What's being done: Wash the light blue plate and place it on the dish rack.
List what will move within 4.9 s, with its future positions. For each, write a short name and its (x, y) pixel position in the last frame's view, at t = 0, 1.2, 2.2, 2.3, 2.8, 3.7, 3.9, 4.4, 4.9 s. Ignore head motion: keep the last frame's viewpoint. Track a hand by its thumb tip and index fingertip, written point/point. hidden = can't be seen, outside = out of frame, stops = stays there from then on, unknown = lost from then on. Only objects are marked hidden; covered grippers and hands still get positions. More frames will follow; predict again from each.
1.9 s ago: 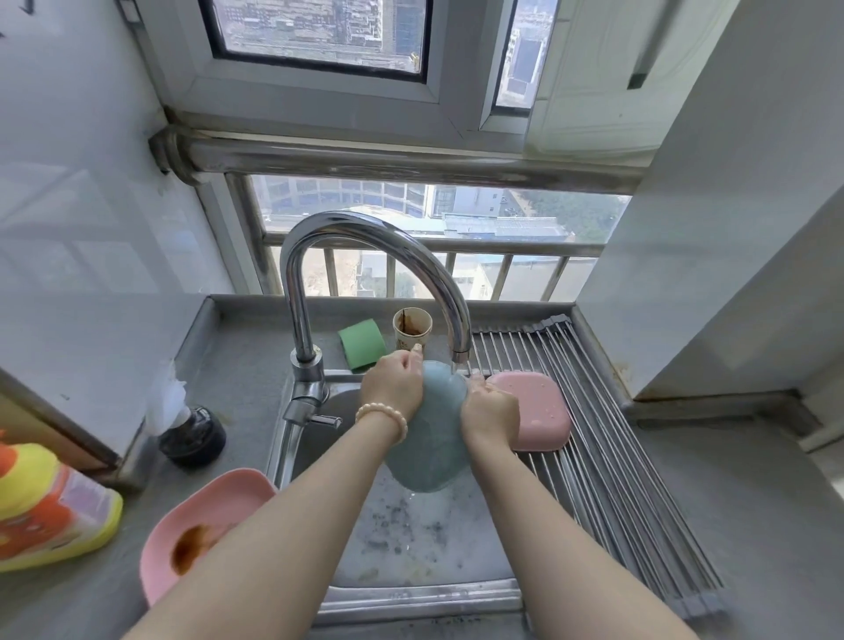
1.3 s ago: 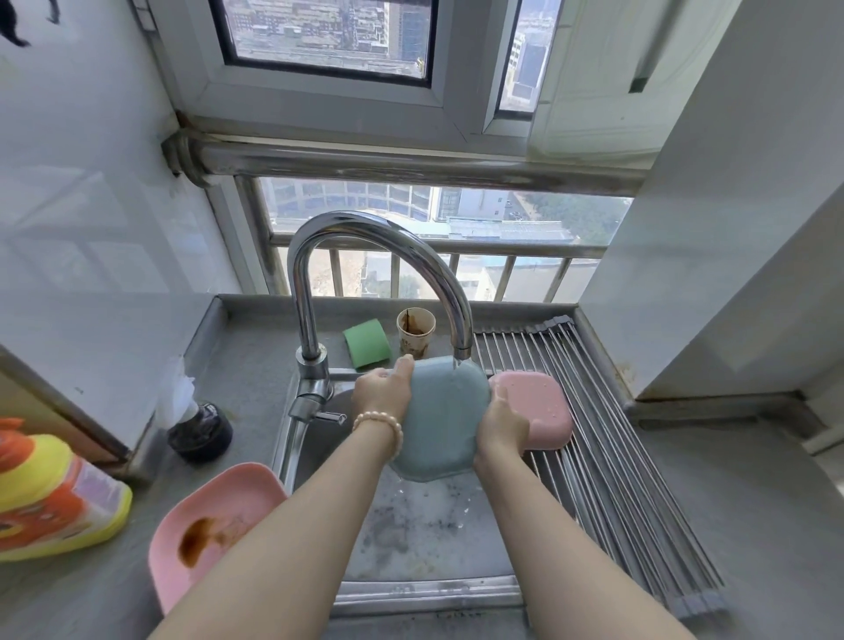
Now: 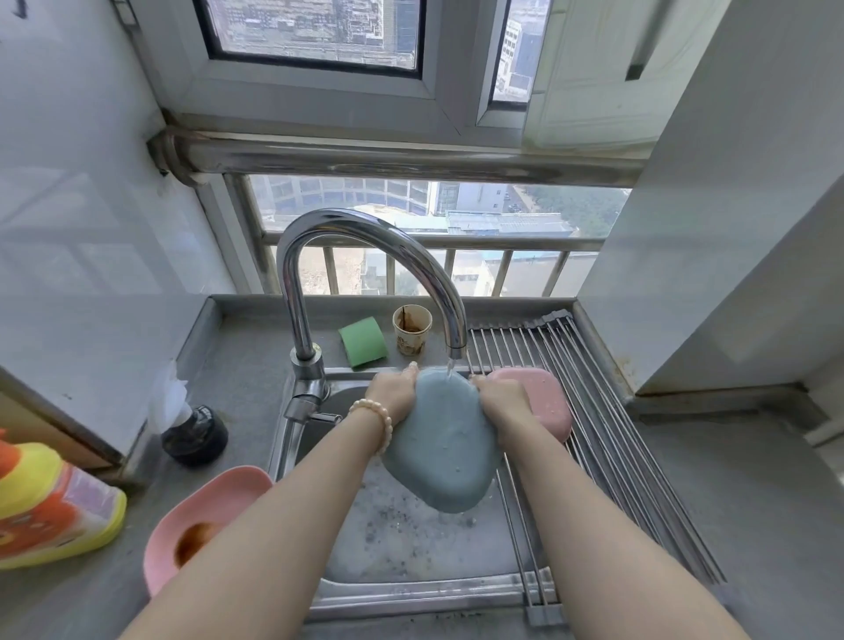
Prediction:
light blue square plate: (443, 438) (460, 433) (454, 453) (434, 462) (438, 414) (429, 400) (449, 393) (423, 379) (418, 386)
left hand: (412, 362)/(417, 388) (438, 368)/(416, 379) (451, 391)/(424, 372) (423, 375)/(408, 392) (380, 379)/(427, 401) (377, 362)/(414, 377) (373, 366)/(409, 365) (370, 336)/(401, 350) (372, 329)/(389, 354)
right hand: (470, 379)/(465, 398) (477, 376)/(478, 402) (483, 377)/(465, 398) (455, 376)/(439, 409) (391, 476)/(412, 467) (401, 407)/(431, 361) (368, 385)/(405, 351) (358, 422)/(365, 384) (439, 438)/(439, 422)

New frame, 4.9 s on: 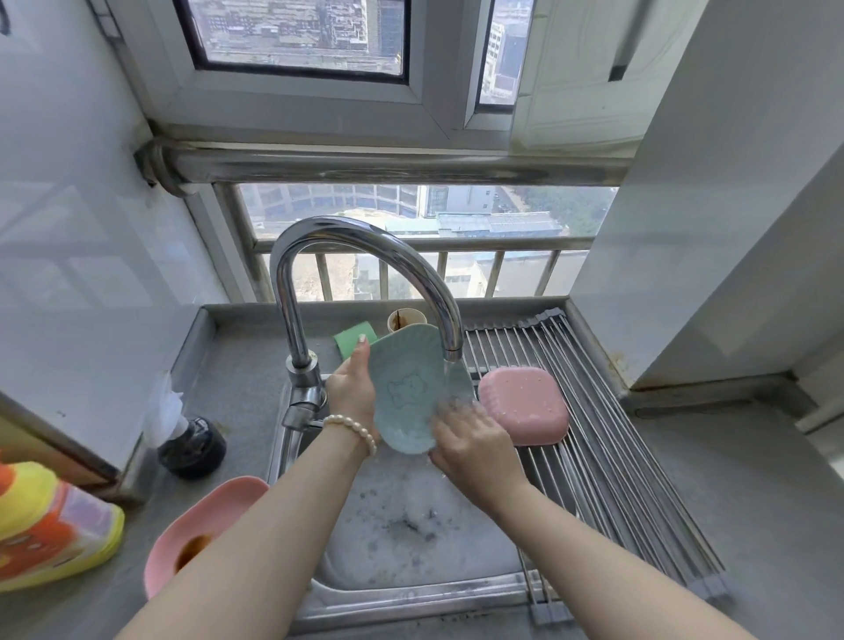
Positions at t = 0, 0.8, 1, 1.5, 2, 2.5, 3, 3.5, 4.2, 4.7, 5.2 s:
light blue square plate: (415, 389) (410, 384) (414, 386) (402, 397) (405, 384) (404, 387) (407, 389) (395, 395) (397, 387) (412, 391) (428, 393)
left hand: (368, 335)/(386, 358) (421, 417)/(412, 400) (383, 384)/(412, 387) (381, 389)/(401, 393) (388, 404)/(395, 394) (384, 402)/(401, 397) (392, 403)/(402, 396) (380, 408)/(393, 402) (384, 401)/(406, 395) (365, 380)/(394, 387) (385, 390)/(434, 402)
right hand: (438, 440)/(438, 425) (440, 429)/(427, 445) (409, 436)/(402, 437) (404, 448)/(440, 414) (399, 441)/(398, 442) (423, 463)/(410, 457) (449, 438)/(432, 427) (430, 440)/(431, 416) (416, 439)/(430, 429) (410, 424)/(431, 445) (391, 406)/(431, 367)

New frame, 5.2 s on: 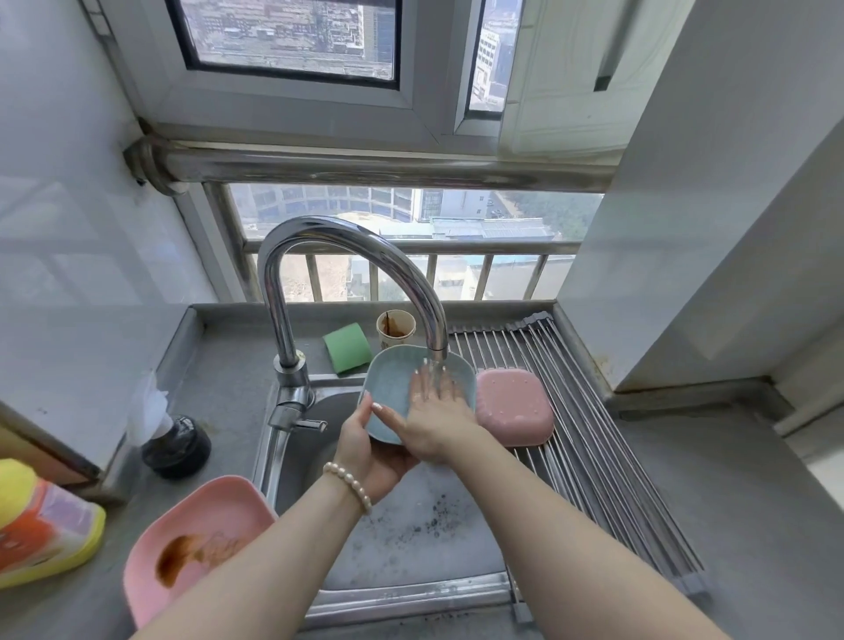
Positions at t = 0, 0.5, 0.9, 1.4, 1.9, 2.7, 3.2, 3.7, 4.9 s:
light blue square plate: (414, 393) (423, 393) (413, 410) (408, 406) (423, 400) (394, 415) (396, 412) (418, 426) (425, 410)
left hand: (372, 389)/(420, 402) (373, 373)/(417, 394) (365, 387)/(389, 393) (349, 396)/(389, 404) (376, 393)/(417, 389) (358, 364)/(367, 403) (361, 402)/(361, 375) (379, 420)/(392, 425) (391, 347)/(376, 394)
right hand: (377, 405)/(418, 367) (371, 439)/(370, 406) (398, 435)/(423, 426) (389, 455)/(393, 444) (379, 399)/(412, 366) (421, 503)/(425, 473) (399, 477)/(394, 470) (463, 418)/(456, 373) (462, 371)/(442, 413)

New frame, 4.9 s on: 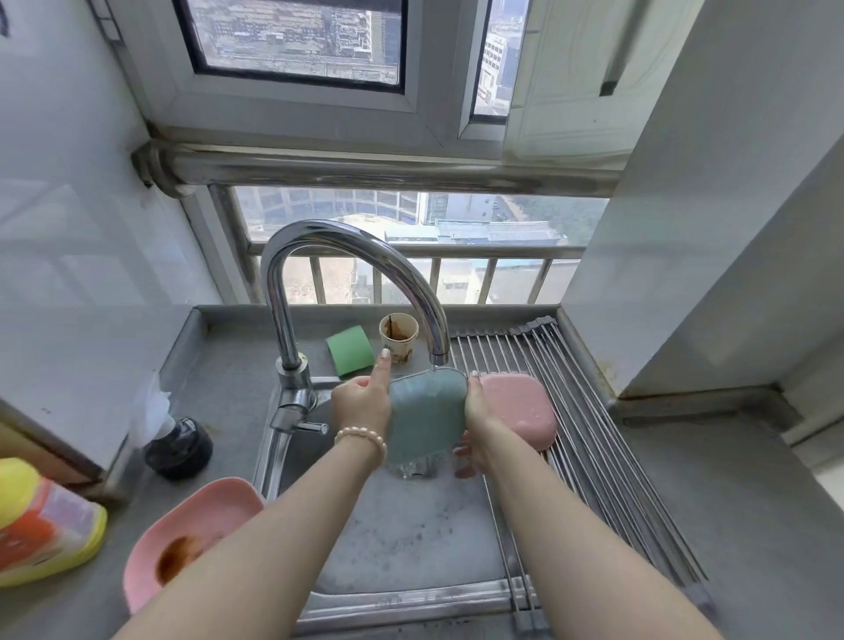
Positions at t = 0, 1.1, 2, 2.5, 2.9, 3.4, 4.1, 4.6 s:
light blue square plate: (426, 414) (447, 433) (428, 444) (433, 423) (427, 427) (497, 395) (521, 397) (551, 360)
left hand: (393, 351)/(377, 398) (390, 367)/(400, 395) (399, 406)/(424, 440) (394, 409)/(405, 375) (353, 400)/(367, 442) (352, 439)/(356, 446) (308, 457)/(316, 457) (346, 484)/(354, 482)
right hand: (464, 376)/(443, 417) (414, 365)/(429, 362) (444, 386)/(456, 417) (467, 423)/(462, 418) (474, 453)/(456, 431) (535, 427)/(527, 372) (550, 428)/(561, 424) (590, 399)/(602, 359)

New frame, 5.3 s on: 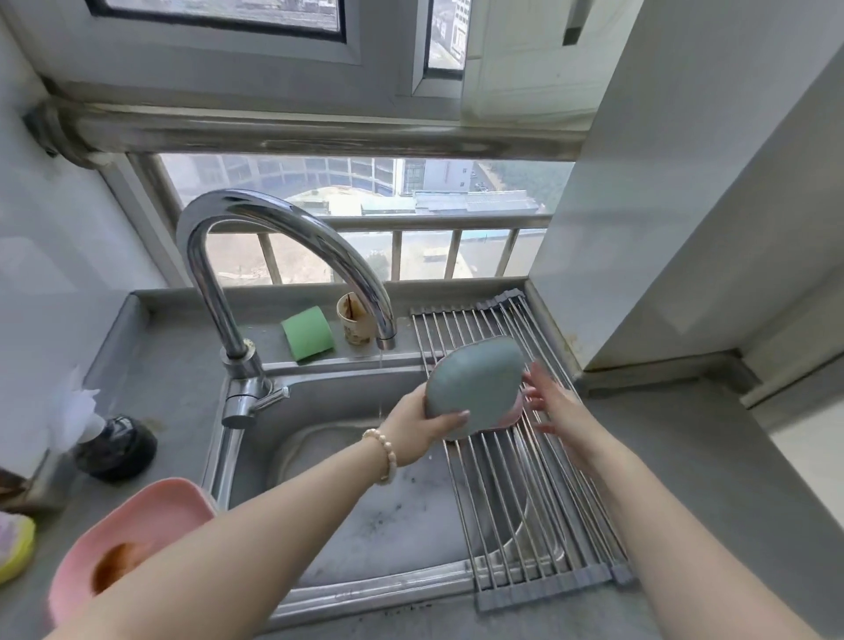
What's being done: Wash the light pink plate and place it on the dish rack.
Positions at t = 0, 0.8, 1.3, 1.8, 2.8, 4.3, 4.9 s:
light pink square plate with sauce stain: (131, 552) (131, 552) (131, 552) (91, 595) (295, 494) (318, 458) (329, 469)
left hand: (470, 415)/(462, 396) (427, 439)/(428, 442) (215, 481)/(234, 477) (119, 503)/(133, 484) (279, 442)/(290, 444) (282, 410)/(298, 398) (296, 421)/(320, 420)
right hand: (528, 365)/(509, 373) (497, 388)/(523, 368) (265, 489)/(287, 505) (226, 517)/(232, 544) (291, 543)/(338, 449) (259, 548)/(292, 498) (306, 477)/(366, 409)

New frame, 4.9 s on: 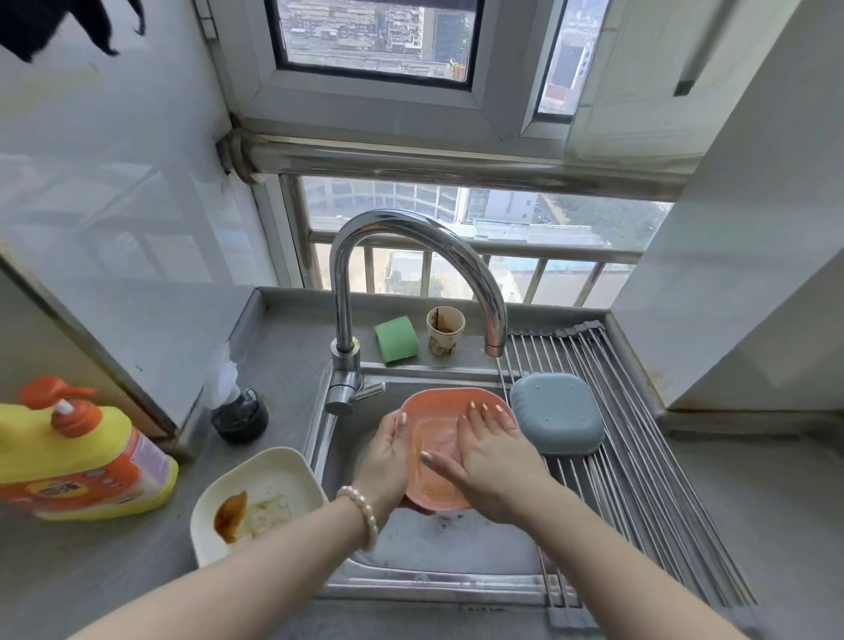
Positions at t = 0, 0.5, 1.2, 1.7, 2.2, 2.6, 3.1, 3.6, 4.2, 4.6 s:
light pink square plate with sauce stain: (454, 447) (466, 431) (446, 415) (426, 426) (430, 422) (432, 423) (445, 423) (462, 449) (481, 449) (466, 446)
left hand: (402, 411)/(421, 413) (410, 404)/(426, 402) (416, 421)/(414, 395) (382, 409)/(391, 394) (402, 431)/(406, 408) (379, 402)/(385, 390) (404, 427)/(417, 413) (406, 415)/(426, 407) (415, 423)/(446, 424) (403, 420)/(431, 423)
right hand: (426, 454)/(460, 410) (379, 434)/(389, 399) (483, 480)/(472, 486) (487, 484)/(470, 455) (486, 470)/(471, 464) (433, 477)/(444, 485) (417, 479)/(407, 487) (435, 510)/(422, 461) (444, 467)/(456, 415) (465, 463)/(473, 426)

